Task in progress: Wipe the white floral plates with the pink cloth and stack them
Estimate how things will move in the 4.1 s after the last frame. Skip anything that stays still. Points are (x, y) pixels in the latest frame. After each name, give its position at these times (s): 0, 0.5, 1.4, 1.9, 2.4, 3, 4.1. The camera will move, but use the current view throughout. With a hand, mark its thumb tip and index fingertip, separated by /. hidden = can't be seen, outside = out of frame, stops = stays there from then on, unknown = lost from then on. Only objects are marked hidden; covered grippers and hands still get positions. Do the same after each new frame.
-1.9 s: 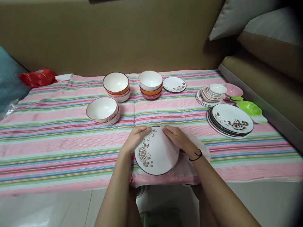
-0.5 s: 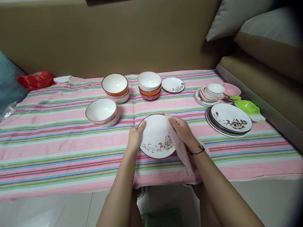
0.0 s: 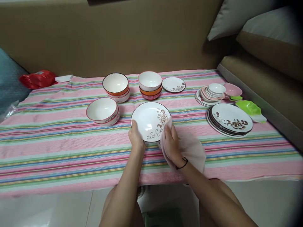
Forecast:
white floral plate: (151, 122) (156, 134) (157, 134) (154, 125) (159, 139) (152, 122) (152, 148)
pink cloth: (187, 150) (177, 152) (178, 152) (188, 146) (185, 157) (184, 150) (174, 154)
left hand: (134, 119)/(140, 121) (145, 120)/(147, 127) (145, 120)/(149, 128) (138, 121)/(144, 124) (148, 122)/(150, 129) (134, 119)/(140, 120) (147, 126)/(148, 135)
right hand: (167, 124)/(164, 127) (170, 120)/(170, 126) (173, 119)/(179, 129) (169, 124)/(170, 128) (169, 123)/(167, 125) (166, 125)/(163, 126) (161, 128)/(167, 133)

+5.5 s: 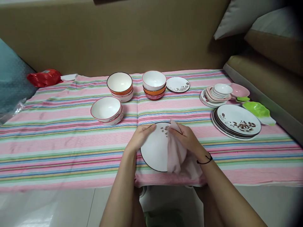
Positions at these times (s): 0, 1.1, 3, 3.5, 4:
white floral plate: (161, 147) (163, 118) (173, 130) (175, 143) (165, 129)
pink cloth: (181, 156) (178, 152) hidden hidden (188, 144)
left hand: (158, 125)/(158, 135) (144, 117)/(148, 117) (153, 118)/(156, 128) (161, 125)/(161, 138) (149, 118)/(152, 126)
right hand: (170, 128)/(175, 134) (178, 124)/(177, 123) unknown

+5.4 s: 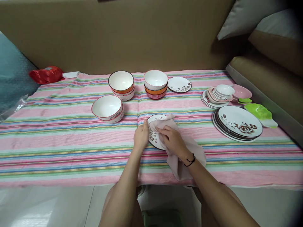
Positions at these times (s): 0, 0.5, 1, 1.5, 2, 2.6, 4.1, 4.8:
white floral plate: (160, 132) (159, 135) (157, 133) (158, 136) (159, 132) (161, 135) (169, 136) (165, 138)
pink cloth: (178, 158) (178, 159) (180, 143) (176, 158) (181, 143) (180, 156) (185, 140) (184, 148)
left hand: (146, 119)/(149, 131) (146, 120)/(147, 134) (144, 120)/(146, 134) (146, 123)/(144, 135) (145, 121)/(147, 134) (152, 126)/(145, 135) (154, 127)/(165, 138) unknown
right hand: (163, 133)/(154, 129) (163, 128)/(157, 121) (156, 143)/(147, 137) (168, 132)/(163, 127) (155, 142)/(148, 141) (159, 131)/(160, 119) (191, 113)/(186, 124) (154, 138)/(149, 124)

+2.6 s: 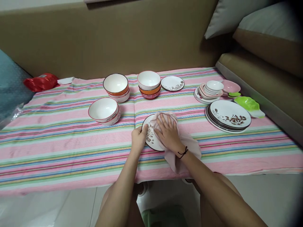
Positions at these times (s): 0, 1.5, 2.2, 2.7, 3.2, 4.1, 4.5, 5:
white floral plate: (157, 132) (164, 133) (160, 135) (157, 136) (156, 137) (157, 137) (157, 136) (160, 136)
pink cloth: (176, 151) (180, 135) (178, 142) (169, 142) (172, 147) (168, 145) (182, 144) (171, 144)
left hand: (148, 125)/(142, 134) (149, 125)/(160, 135) unknown
right hand: (155, 129)/(156, 118) (183, 109)/(181, 120) (150, 136)/(145, 123) (163, 119)/(162, 119) (155, 128)/(150, 122) (161, 124)/(157, 118) (158, 132)/(152, 129) (170, 117)/(167, 115)

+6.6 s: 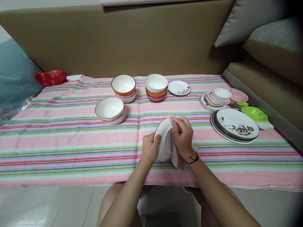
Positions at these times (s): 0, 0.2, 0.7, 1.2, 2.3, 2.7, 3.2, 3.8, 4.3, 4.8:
white floral plate: (165, 139) (165, 140) (165, 139) (159, 136) (164, 147) (163, 140) (162, 139) (162, 138) (156, 129) (154, 129)
pink cloth: (177, 153) (176, 155) (176, 152) (176, 154) (182, 162) (182, 145) (180, 146) (181, 146) (185, 147) (176, 155)
left hand: (161, 133)/(156, 145) (160, 132)/(156, 145) (158, 129)/(153, 143) (144, 126)/(148, 126) (156, 128)/(159, 137) (144, 120)/(160, 130) (140, 120)/(162, 131) (146, 121)/(161, 134) (140, 123)/(148, 121) (135, 124)/(142, 120)
right hand: (175, 122)/(170, 118) (169, 129)/(163, 123) (174, 123)/(169, 116) (173, 125)/(170, 122) (169, 131)/(163, 125) (151, 149)/(147, 145) (147, 152)/(144, 149) (149, 151)/(145, 149) (157, 146)/(150, 139) (172, 132)/(166, 125)

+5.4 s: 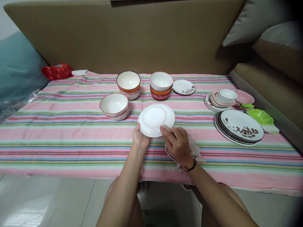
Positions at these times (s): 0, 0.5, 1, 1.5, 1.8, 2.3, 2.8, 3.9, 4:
white floral plate: (156, 120) (161, 135) (161, 146) (159, 134) (159, 135) (161, 136) (161, 136) (160, 135) (158, 134)
pink cloth: (191, 148) (180, 156) (191, 148) stops
left hand: (139, 122)/(147, 116) (148, 120)/(152, 124) (154, 122)/(159, 130) (147, 117)/(153, 122) (147, 118)/(154, 124) (150, 120)/(155, 124) (151, 119)/(157, 126) (148, 120)/(151, 124) (146, 119)/(148, 123)
right hand: (166, 135)/(160, 128) (176, 126)/(170, 120) (165, 132)/(159, 127) (164, 133)/(160, 126) (160, 136)/(155, 126) (166, 131)/(162, 123) (169, 129)/(166, 121) (162, 147)/(156, 142) (165, 147)/(159, 142)

